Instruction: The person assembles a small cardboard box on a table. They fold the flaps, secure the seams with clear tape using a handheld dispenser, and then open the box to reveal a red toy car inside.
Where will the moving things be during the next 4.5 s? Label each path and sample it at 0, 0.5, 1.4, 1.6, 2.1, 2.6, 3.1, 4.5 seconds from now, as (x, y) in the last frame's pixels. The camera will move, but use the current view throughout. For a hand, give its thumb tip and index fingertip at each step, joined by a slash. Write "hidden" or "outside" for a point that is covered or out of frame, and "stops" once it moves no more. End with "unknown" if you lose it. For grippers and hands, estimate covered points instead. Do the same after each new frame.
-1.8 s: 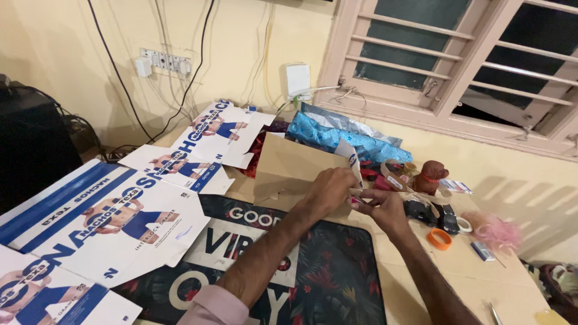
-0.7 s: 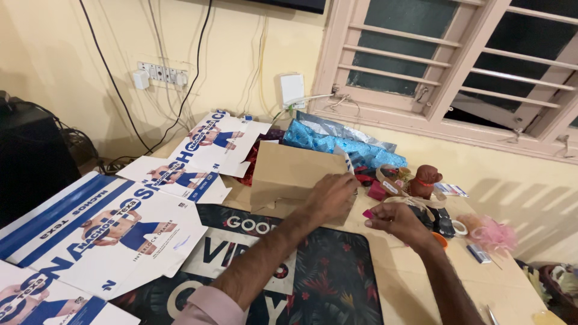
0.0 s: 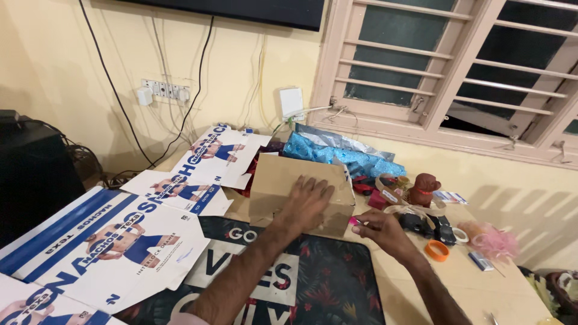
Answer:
brown cardboard box with blue and white printed interior: (298, 193) (301, 194) (309, 195) (313, 196) (316, 202) (319, 212) (325, 207) (287, 201)
pink and silver stapler: (359, 223) (355, 229) hidden hidden (377, 245) stops
left hand: (321, 215)/(332, 185) (313, 215)/(320, 179) (271, 218)/(264, 201) (282, 218)/(270, 190) (338, 263)/(317, 234) (277, 226)/(274, 177) (281, 213)/(277, 188) (330, 232)/(342, 197)
right hand: (355, 229)/(353, 222) (352, 236)/(355, 227) (357, 245)/(358, 226) (353, 230)/(356, 212) (373, 207)/(373, 189) (372, 213)/(370, 201) (368, 216)/(371, 197) (341, 232)/(340, 228)

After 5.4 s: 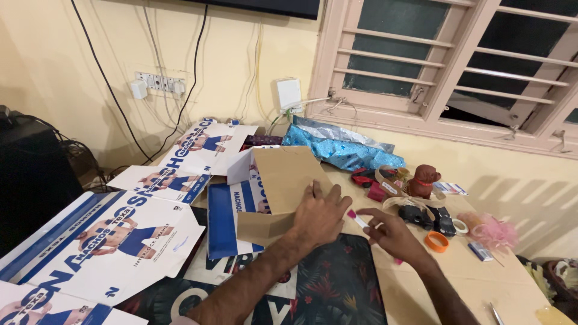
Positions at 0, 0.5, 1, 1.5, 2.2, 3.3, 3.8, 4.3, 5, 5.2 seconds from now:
pink and silver stapler: (368, 229) (353, 236) (351, 234) (341, 241) (339, 244) (337, 237) (335, 238) (327, 234) (342, 237) (341, 237)
left hand: (340, 222)/(344, 199) (337, 219)/(343, 198) (336, 219)/(340, 198) (334, 219)/(338, 196) (332, 217)/(337, 195) (334, 216)/(341, 201) (327, 222)/(343, 199) (334, 219)/(350, 198) (340, 214)/(358, 195) (330, 201)/(338, 177)
right hand: (365, 230)/(358, 213) (358, 226)/(348, 210) (339, 220)/(344, 211) (338, 221)/(347, 214) (334, 218)/(338, 214) (338, 223)/(342, 215) (328, 223)/(342, 212) (327, 222)/(333, 214) (336, 228)/(339, 219) (335, 225)/(337, 222)

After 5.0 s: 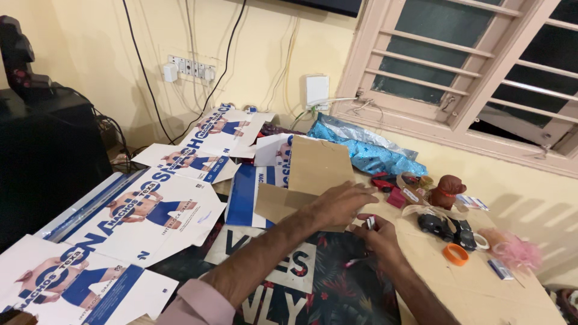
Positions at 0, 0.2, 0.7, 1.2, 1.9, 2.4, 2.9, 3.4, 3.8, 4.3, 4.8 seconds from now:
brown cardboard box with blue and white printed interior: (312, 181) (313, 180) (319, 181) (318, 179) (317, 180) (317, 179) (323, 177) stops
pink and silver stapler: (368, 233) (369, 232) (370, 230) (373, 224) (373, 210) (373, 211) (377, 210) (381, 228) (375, 229) (378, 225) (375, 231)
left hand: (359, 213)/(380, 196) (351, 199)/(362, 176) (339, 194)/(308, 170) (357, 201)/(374, 187) (362, 206)/(369, 195) (360, 207)/(370, 196) (362, 210)/(372, 196) (363, 207)/(369, 196) (360, 211)/(375, 193) (357, 205)/(370, 194) (356, 208)/(369, 193)
right hand: (354, 227)/(357, 218) (354, 223)/(356, 220) (359, 219)/(360, 218) (369, 214)/(380, 199) (367, 210)/(370, 201) (363, 210)/(372, 199) (368, 207)/(372, 202) (370, 223)/(370, 217) (361, 226)/(361, 223) (363, 224)/(363, 214) (361, 229)/(362, 222)

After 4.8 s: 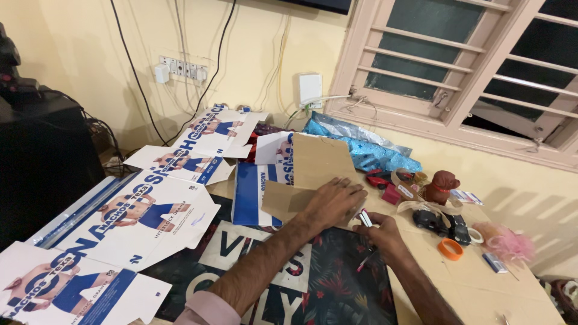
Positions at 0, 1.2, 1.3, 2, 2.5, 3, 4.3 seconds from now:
brown cardboard box with blue and white printed interior: (316, 178) (329, 180) (336, 185) (346, 212) (356, 180) (343, 183) (347, 182)
pink and silver stapler: (368, 230) (424, 256) stops
left hand: (351, 207)/(364, 192) (330, 195)/(312, 169) (339, 197)/(331, 173) (306, 198)/(293, 175) (318, 227)/(317, 213) (304, 220)/(303, 178) (317, 199)/(316, 189)
right hand: (357, 228)/(357, 221) (379, 226)/(387, 203) (372, 228)/(376, 205) (389, 231)/(411, 193) (399, 133)/(401, 117) (371, 150)/(377, 143) (362, 202)/(376, 177)

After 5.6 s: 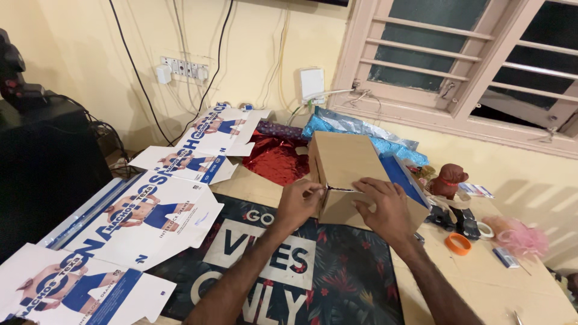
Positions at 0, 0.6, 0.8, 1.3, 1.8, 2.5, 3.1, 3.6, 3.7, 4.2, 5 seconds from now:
brown cardboard box with blue and white printed interior: (352, 177) (352, 177) (353, 176) (351, 177) (351, 176) (351, 176) (353, 176) (350, 178) (351, 177) (352, 177) (341, 171)
left hand: (322, 191)/(320, 187) (313, 192)/(311, 187) (322, 194)/(320, 189) (321, 195)/(322, 189) (325, 200)/(320, 189) (315, 208)/(315, 205) (281, 188)/(281, 184) (321, 207)/(319, 198) (323, 206)/(320, 198) (331, 203)/(325, 201) (328, 207)/(324, 213)
right hand: (355, 204)/(355, 184) (354, 204)/(354, 184) (355, 204)/(354, 184) (355, 203)/(353, 185) (354, 203)/(352, 185) (354, 202)/(352, 183) (354, 203)/(352, 185) (351, 201)/(354, 179) (350, 199)/(353, 184) (350, 196)/(351, 186) (345, 195)/(341, 178)

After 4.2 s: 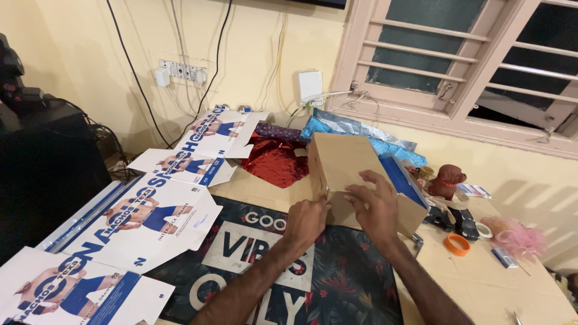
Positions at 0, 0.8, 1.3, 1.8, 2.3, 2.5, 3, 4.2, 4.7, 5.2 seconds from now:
brown cardboard box with blue and white printed interior: (350, 179) (339, 173) (339, 174) (339, 172) stops
left hand: (329, 205)/(323, 203) (327, 209)/(322, 214) (326, 207)/(321, 209) (325, 204)/(322, 207) (332, 192)/(330, 180) (334, 190)/(333, 182) (331, 191)/(332, 182) (331, 190)/(333, 179) (339, 188)/(340, 180) (338, 191)/(344, 182)
right hand: (348, 197)/(350, 188) (343, 197)/(339, 179) (353, 189)/(356, 172) (365, 185)/(349, 172) (350, 189)/(346, 178) (352, 190)/(348, 179) (371, 185)/(379, 168) (378, 179)/(378, 171) (378, 181)/(377, 174) (368, 188)/(361, 181)

